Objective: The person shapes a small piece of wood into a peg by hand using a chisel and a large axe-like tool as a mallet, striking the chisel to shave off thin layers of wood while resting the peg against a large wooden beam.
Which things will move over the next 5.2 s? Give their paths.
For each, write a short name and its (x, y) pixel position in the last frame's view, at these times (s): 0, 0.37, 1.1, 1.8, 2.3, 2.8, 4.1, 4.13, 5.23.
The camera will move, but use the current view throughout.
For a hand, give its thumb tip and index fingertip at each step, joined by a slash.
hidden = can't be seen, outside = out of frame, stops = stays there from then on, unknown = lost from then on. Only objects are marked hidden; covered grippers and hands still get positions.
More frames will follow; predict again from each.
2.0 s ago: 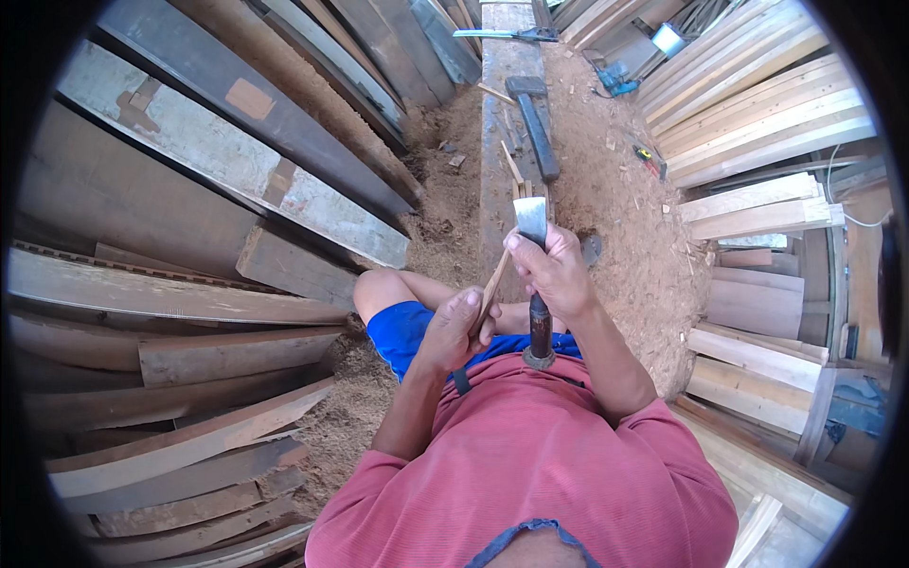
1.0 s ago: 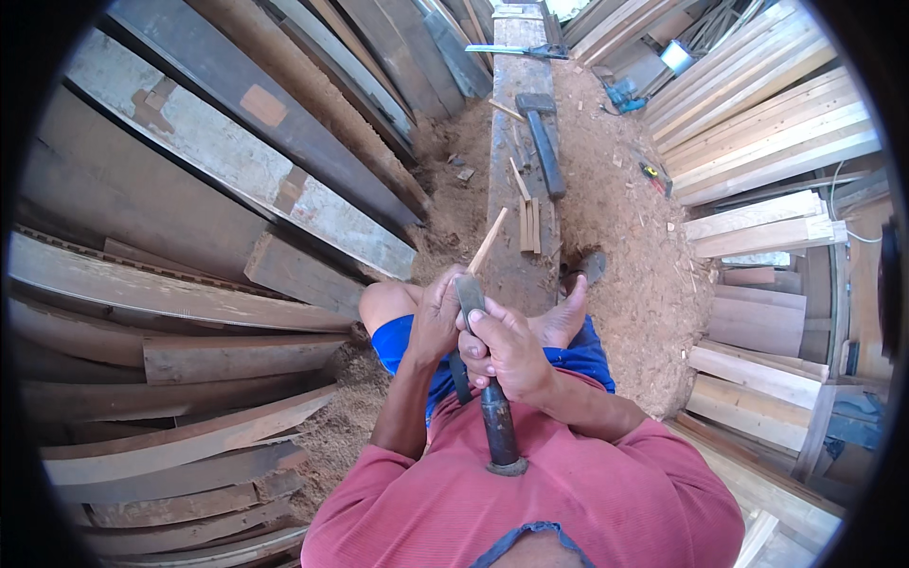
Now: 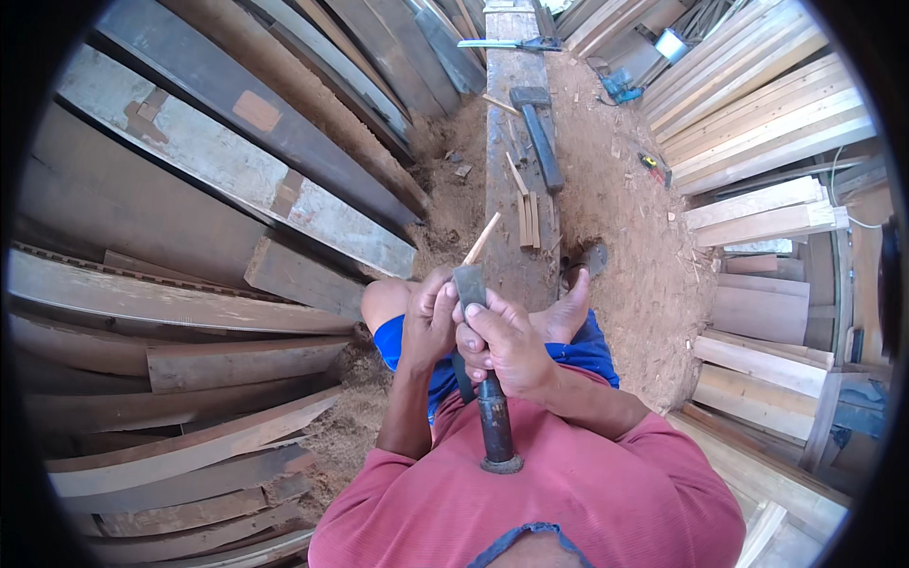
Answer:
chisel with dark handle: (486, 369) (505, 361) (527, 364) (497, 377) (528, 309) (491, 366) (533, 308) (531, 309) (495, 368)
thin wooden peg: (476, 250) (461, 284) (488, 328) (488, 262) (489, 286) (476, 234) (499, 296) (498, 296) (482, 257)
left hand: (450, 286)/(466, 286) (445, 301)/(472, 316) (460, 329)/(462, 339) (460, 317)/(463, 308) (464, 297)/(487, 317) (456, 249)/(469, 268) (488, 303)/(497, 308) (486, 300)/(497, 307) (460, 290)/(477, 295)
right hand: (474, 307)/(464, 313) (502, 297)/(490, 302) (528, 305)/(515, 316) (500, 318)/(489, 327) (512, 260)/(498, 254) (480, 291)/(468, 296) (519, 259)/(514, 260) (521, 257)/(515, 257) (489, 295)/(478, 304)

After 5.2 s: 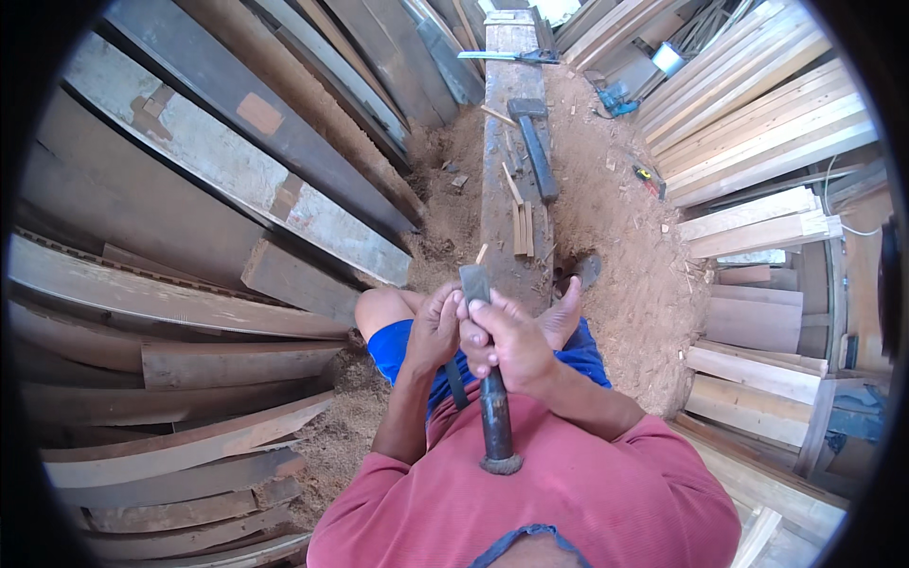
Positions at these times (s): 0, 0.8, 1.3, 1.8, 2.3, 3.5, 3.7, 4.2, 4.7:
chisel with dark handle: (489, 369) (553, 322) (551, 309) (503, 353) (498, 376) (494, 360) (493, 372) (532, 356) (491, 371)
thin wooden peg: (477, 263) (467, 298) (509, 295) (485, 253) (491, 265) (485, 252) (487, 262) (483, 267) (479, 272)
left hand: (456, 294)/(471, 300) (467, 318)/(468, 321) (497, 315)/(502, 314) (466, 266)/(486, 281) (467, 290)/(482, 295) (467, 274)/(483, 286) (466, 291)/(485, 291) (472, 342)/(476, 347) (461, 313)/(465, 311)
right hand: (484, 298)/(473, 306) (543, 271)/(539, 276) (527, 271)/(528, 277) (502, 284)/(489, 285) (487, 317)/(475, 329) (494, 292)/(481, 294) (488, 307)/(475, 315) (549, 299)/(531, 307) (479, 308)/(469, 317)

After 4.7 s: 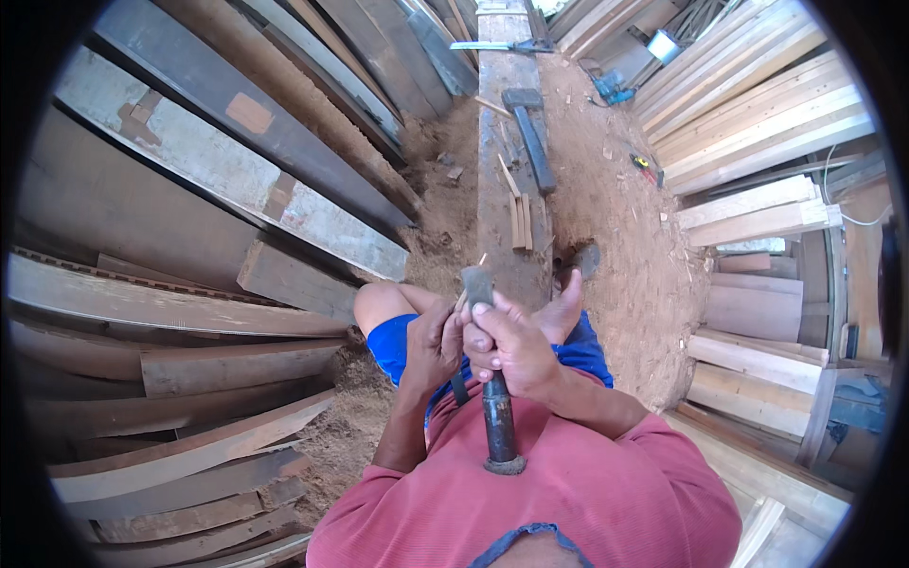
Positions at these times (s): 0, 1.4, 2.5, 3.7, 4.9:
chisel with dark handle: (491, 372) (539, 301) (526, 362) (479, 367) (519, 307)
thin wooden peg: (477, 268) (493, 299) (495, 317) (461, 234) (476, 279)
left hand: (459, 311)/(464, 309) (478, 310)/(495, 325) (469, 321)/(471, 331) (433, 257)/(454, 275) (464, 292)/(481, 309)
right hand: (478, 307)/(468, 317) (509, 260)/(514, 264) (525, 303)/(507, 313) (460, 298)/(452, 307) (522, 248)/(510, 245)

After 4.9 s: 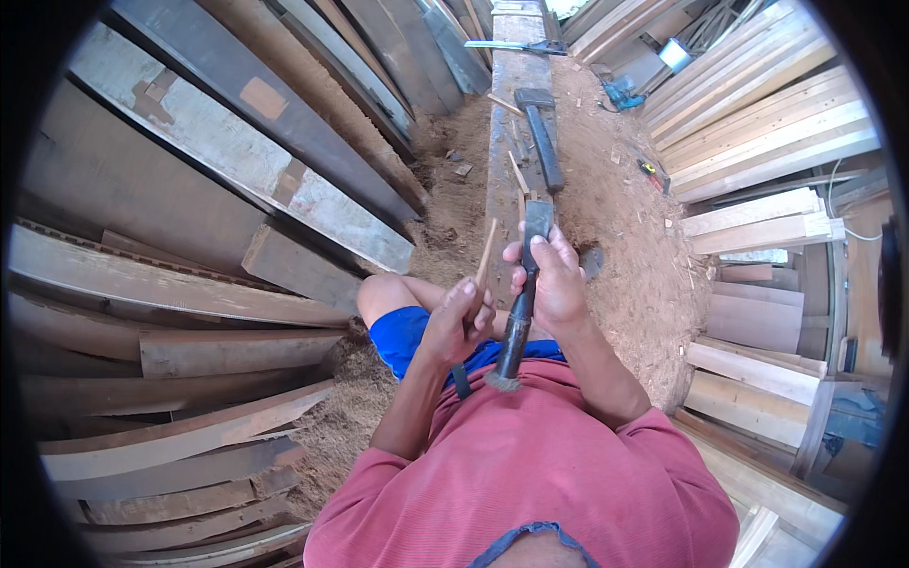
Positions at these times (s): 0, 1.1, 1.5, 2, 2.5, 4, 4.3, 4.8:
chisel with dark handle: (524, 297) (488, 368) (530, 331) (488, 365) (566, 330) (488, 360) (495, 367) (542, 348)
thin wooden peg: (483, 268) (474, 247) (453, 280) (476, 243) (475, 331) (483, 237) (482, 243) (496, 317)
left hand: (470, 281)/(486, 298) (451, 278)/(465, 288) (441, 293)/(463, 310) (451, 263)/(465, 280) (463, 339)/(466, 356) (458, 249)/(474, 262) (456, 267)/(475, 276) (474, 326)/(485, 346)
right hand: (530, 238)/(517, 236) (472, 307)/(462, 316) (533, 264)/(521, 269) (469, 303)/(459, 313) (583, 269)/(567, 276) (473, 291)/(462, 297) (478, 299)/(465, 311) (549, 288)/(532, 298)

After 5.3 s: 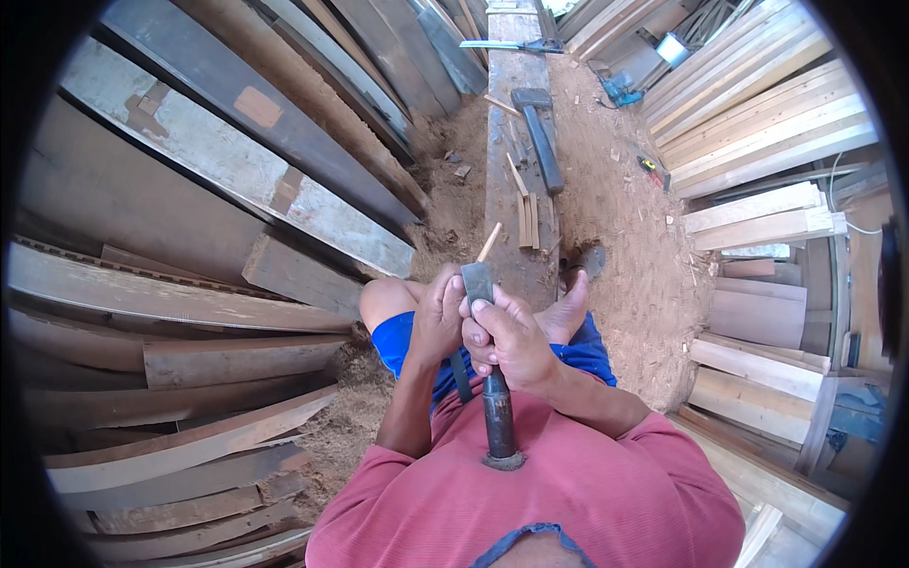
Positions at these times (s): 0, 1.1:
chisel with dark handle: (491, 368) (569, 295)
thin wooden peg: (484, 251) (511, 302)
left hand: (456, 275)/(470, 285) (493, 299)/(513, 316)
right hand: (479, 303)/(469, 308) (543, 258)/(543, 255)

